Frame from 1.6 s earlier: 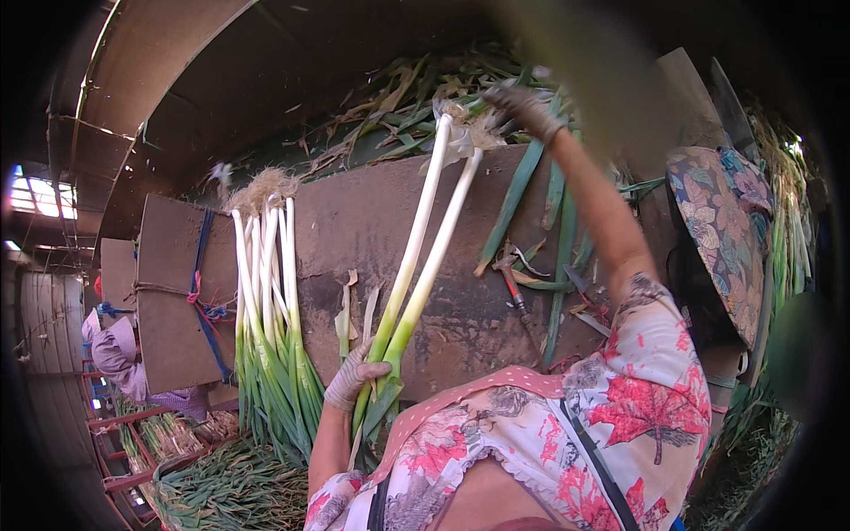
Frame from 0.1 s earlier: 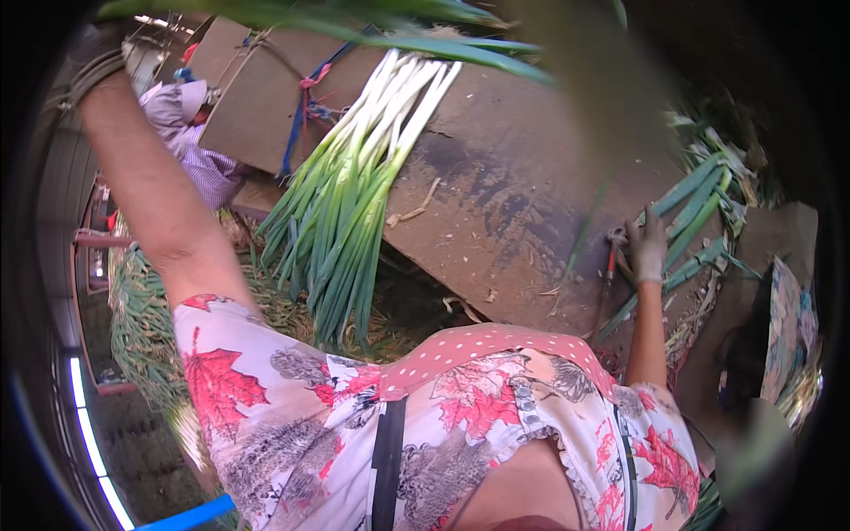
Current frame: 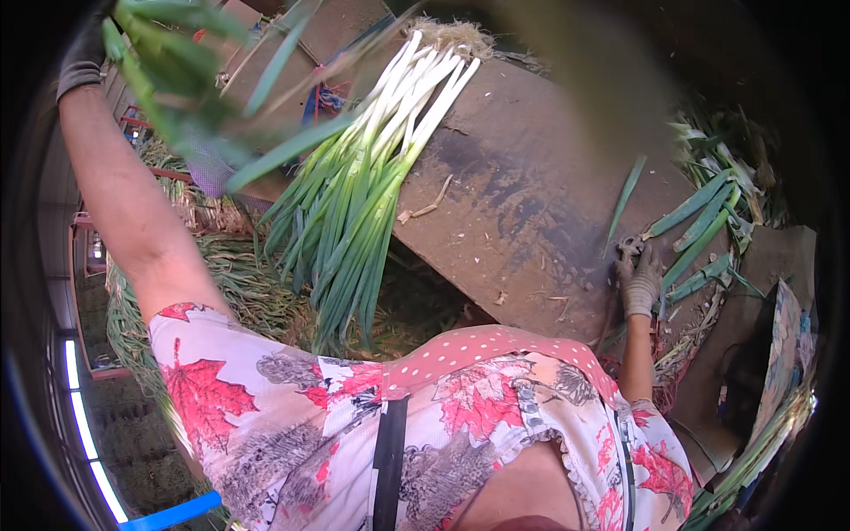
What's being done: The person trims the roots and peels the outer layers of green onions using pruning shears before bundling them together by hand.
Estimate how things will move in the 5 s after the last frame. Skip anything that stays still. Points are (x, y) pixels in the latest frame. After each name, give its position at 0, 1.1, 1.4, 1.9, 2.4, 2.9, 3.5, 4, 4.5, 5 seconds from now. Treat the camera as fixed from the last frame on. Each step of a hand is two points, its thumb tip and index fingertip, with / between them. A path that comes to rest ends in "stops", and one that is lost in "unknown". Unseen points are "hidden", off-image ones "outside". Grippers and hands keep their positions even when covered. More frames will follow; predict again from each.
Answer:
red-handled pruning shears: (628, 255) hidden hidden hidden hidden hidden hidden hidden hidden (645, 299)
large bundle of unpeeled green onions: hidden hidden hidden (373, 452) (350, 476) (373, 462) (419, 397) (428, 396) (488, 435) (544, 255)
pink tie string: hidden hidden hidden hidden hidden hidden (378, 450) (390, 428) (411, 388) (453, 301)
right hand: (623, 263)/(649, 241) (633, 261)/(654, 236) (508, 269)/(516, 235) (579, 195)/(582, 172) (539, 358)/(534, 338) (457, 442)/(455, 443) (471, 351)/(472, 343) (453, 354)/(461, 359) (486, 442)/(497, 434) (678, 282)/(690, 273)

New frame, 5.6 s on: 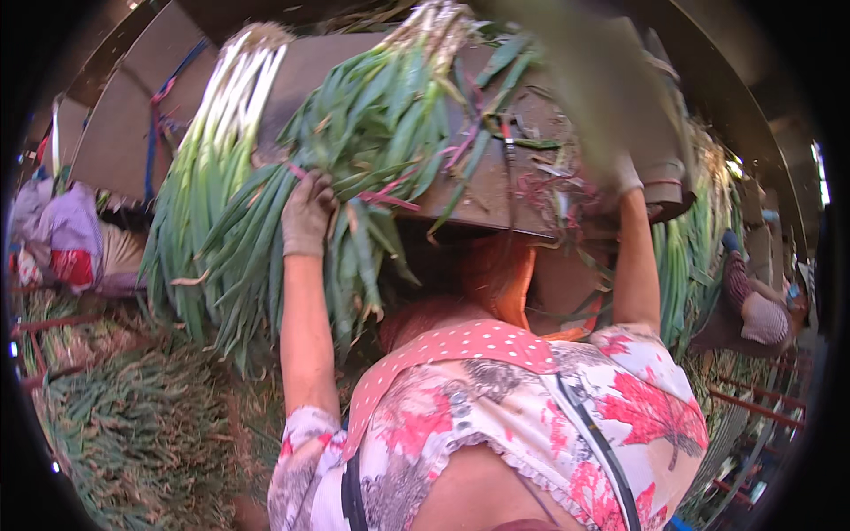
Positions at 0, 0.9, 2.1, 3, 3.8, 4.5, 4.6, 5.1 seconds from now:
red-handled pruning shears: (507, 133) (507, 133) hidden (514, 138) (515, 150) stops
large bundle of unpeeled green onions: (372, 133) (383, 93) stops
small knife: (492, 111) (449, 75) (423, 38) (491, 84) (491, 84) (466, 98) (476, 111) (546, 118)
pink tie string: (372, 196) (231, 39) outside (526, 112) (526, 112) (514, 139) (533, 125) (574, 122)
loose green onion leaves: (502, 69) (502, 69) (502, 69) (502, 69) (495, 39) (542, 48) stops
left hand: (301, 176)/(308, 170) (91, 76)/(85, 90) outside (418, 106)/(419, 99) (489, 48)/(484, 45) (473, 129)/(473, 129) (487, 108)/(493, 106) (528, 132)/(546, 112)
right hand: (564, 141)/(559, 131) (461, 70)/(460, 72) (452, 18)/(446, 19) (524, 164)/(525, 158) (489, 186)/(501, 157) (498, 179)/(512, 155) (508, 168)/(526, 146) (495, 193)/(521, 165)

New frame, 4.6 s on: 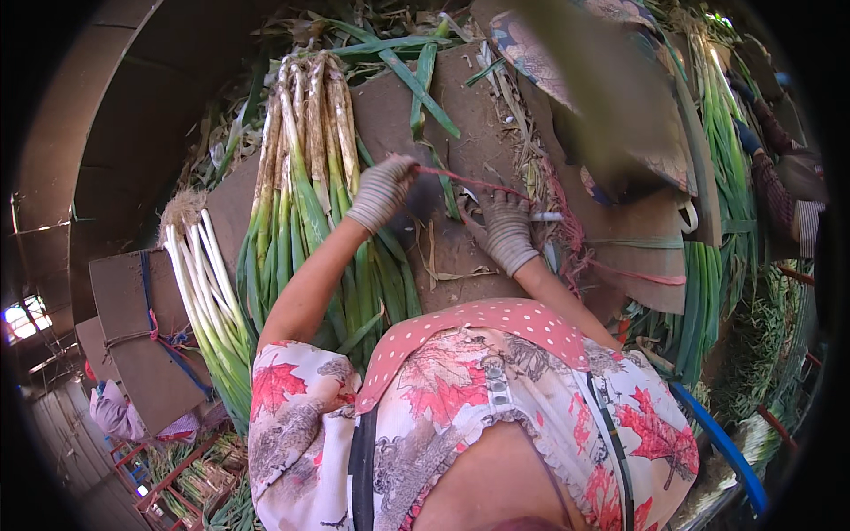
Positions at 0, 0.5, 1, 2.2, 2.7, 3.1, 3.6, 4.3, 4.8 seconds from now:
red-handled pruning shears: (467, 203) (467, 203) (421, 241) (390, 247) (359, 160) (384, 191) (402, 275) (369, 125) (411, 208)
large bundle of unpeeled green onions: (312, 212) (312, 212) (326, 244) (315, 257) (298, 258) stops
small knife: (405, 179) (487, 137) (458, 131) stops
pink tie string: (467, 181) (516, 147) (555, 229) (555, 229) (555, 229) (555, 229) (555, 229) hidden hidden
bunch of three green onions: hidden hidden hidden (342, 199) (350, 233) (249, 261) (327, 234) (339, 206) (168, 228)
left hand: (413, 171)/(417, 164) (473, 172)/(482, 134) (312, 200)/(303, 191) (356, 226)/(327, 207) (366, 269)/(342, 247) (262, 292)/(262, 264) (347, 249)/(336, 238) (362, 236)/(331, 221) (176, 226)/(173, 200)
right hand: (473, 219)/(481, 183) (474, 242)/(488, 196) (434, 242)/(427, 214) (410, 258)/(394, 213) (370, 170)/(369, 141) (395, 205)/(386, 160) (429, 287)/(407, 243) (376, 136)/(378, 107) (421, 221)/(412, 191)

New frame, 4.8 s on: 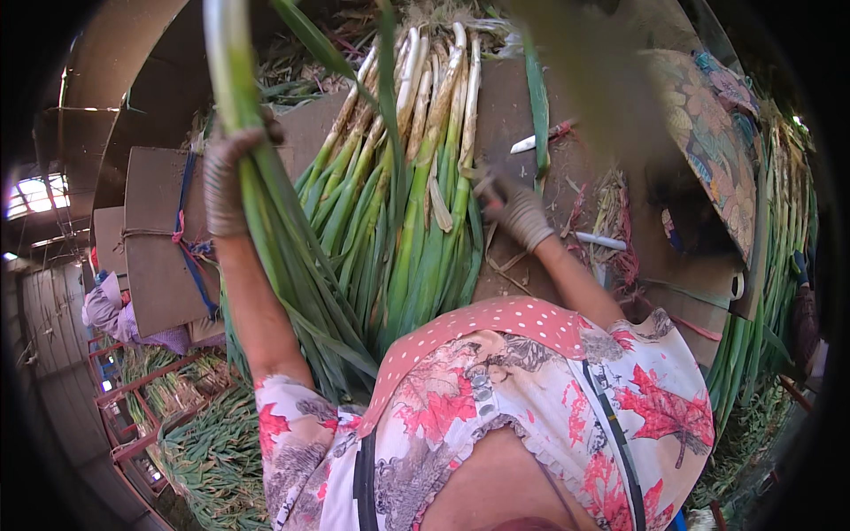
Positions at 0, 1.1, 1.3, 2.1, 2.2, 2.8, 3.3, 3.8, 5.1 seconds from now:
red-handled pruning shears: (486, 190) (466, 85) (466, 145) (465, 113) (465, 97) (463, 189) (461, 258) (460, 221) (460, 253)
bunch of three green onions: (246, 126) (402, 179) (405, 180) (407, 178) (405, 179) (396, 193) (392, 185) (403, 182) (388, 185)
left hand: (258, 126)/(258, 101) (411, 202)/(407, 185) (413, 203)/(411, 185) (413, 207)/(408, 181) (409, 210)/(405, 182) (401, 215)/(405, 202) (389, 200)/(401, 198) (399, 198)/(407, 195) (381, 197)/(390, 194)
right hand: (490, 206)/(490, 175) (466, 101)/(473, 85) (469, 164)/(474, 135) (466, 133)/(474, 107) (465, 115)/(474, 90) (471, 207)/(474, 161) (477, 277)/(472, 226) (470, 240)/(475, 200) (477, 274)/(467, 221)

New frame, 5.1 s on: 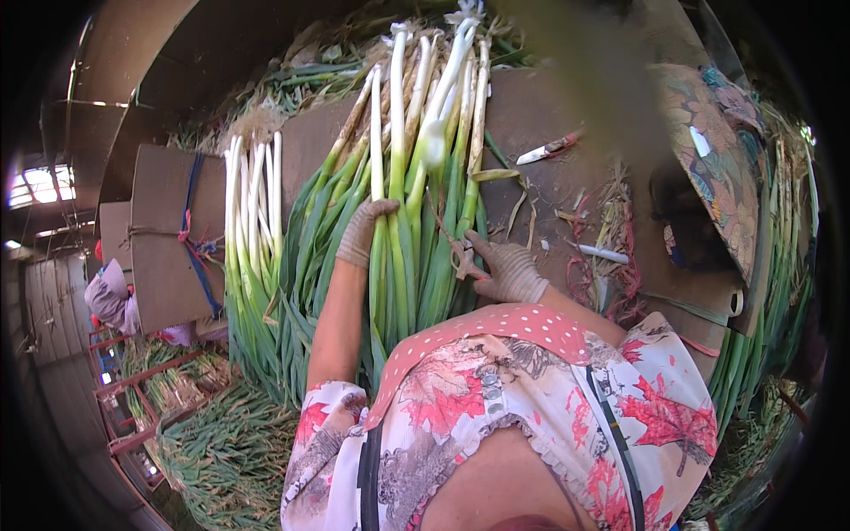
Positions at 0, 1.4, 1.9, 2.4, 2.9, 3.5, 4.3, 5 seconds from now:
red-handled pruning shears: (466, 263) (524, 190) (524, 190) (524, 190) (524, 190) (524, 190) (524, 190) (508, 175)
bunch of three green onions: (397, 192) (404, 239) (385, 269) (326, 329) (407, 296) (410, 306) (389, 337) (171, 298)
left hand: (389, 204)/(399, 201) (399, 258)/(419, 244) (386, 309)/(398, 290) (341, 382)/(350, 346) (404, 342)/(418, 316) (413, 358)/(407, 323) (397, 378)/(396, 347) (192, 322)/(172, 303)
right hand: (482, 284)/(473, 231) (427, 157)/(428, 152) (445, 44)/(437, 52) (467, 14)/(466, 26) (431, 56)/(418, 61) (455, 4)/(457, 12) (383, 110)/(380, 104) (519, 179)/(531, 150)

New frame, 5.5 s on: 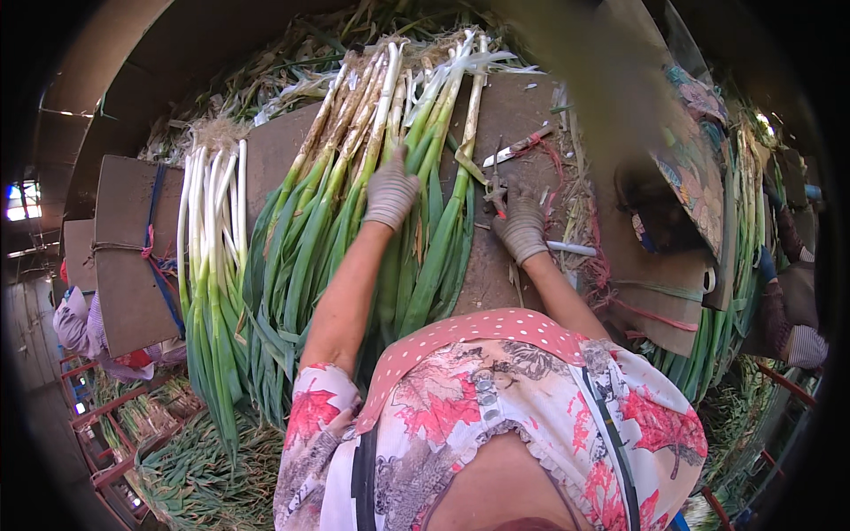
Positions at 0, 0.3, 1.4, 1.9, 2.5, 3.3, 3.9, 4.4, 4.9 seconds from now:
red-handled pruning shears: (497, 196) (497, 204) (450, 161) (446, 253) (429, 222) (477, 199) (442, 248) (437, 101) (478, 185)
thin green onion: (402, 166) (340, 151) (328, 159) stops
small bunch of green onions: (432, 146) (432, 146) (409, 176) (391, 193) (390, 172) (376, 138) (384, 163) (397, 161) (398, 148)
left hand: (414, 180)/(400, 145) (361, 134)/(347, 105) (405, 206)/(401, 193) (389, 199)/(384, 192) (393, 189)/(379, 179) (381, 148)/(382, 144) (391, 177)/(391, 170) (402, 184)/(398, 174) (400, 167)/(401, 159)
right hand: (494, 220)/(514, 179) (503, 227)/(520, 192) (454, 186)/(455, 157) (459, 269)/(453, 227) (444, 231)/(446, 198) (482, 220)/(486, 179) (453, 263)/(449, 221) (439, 116)/(450, 105) (477, 207)/(481, 169)

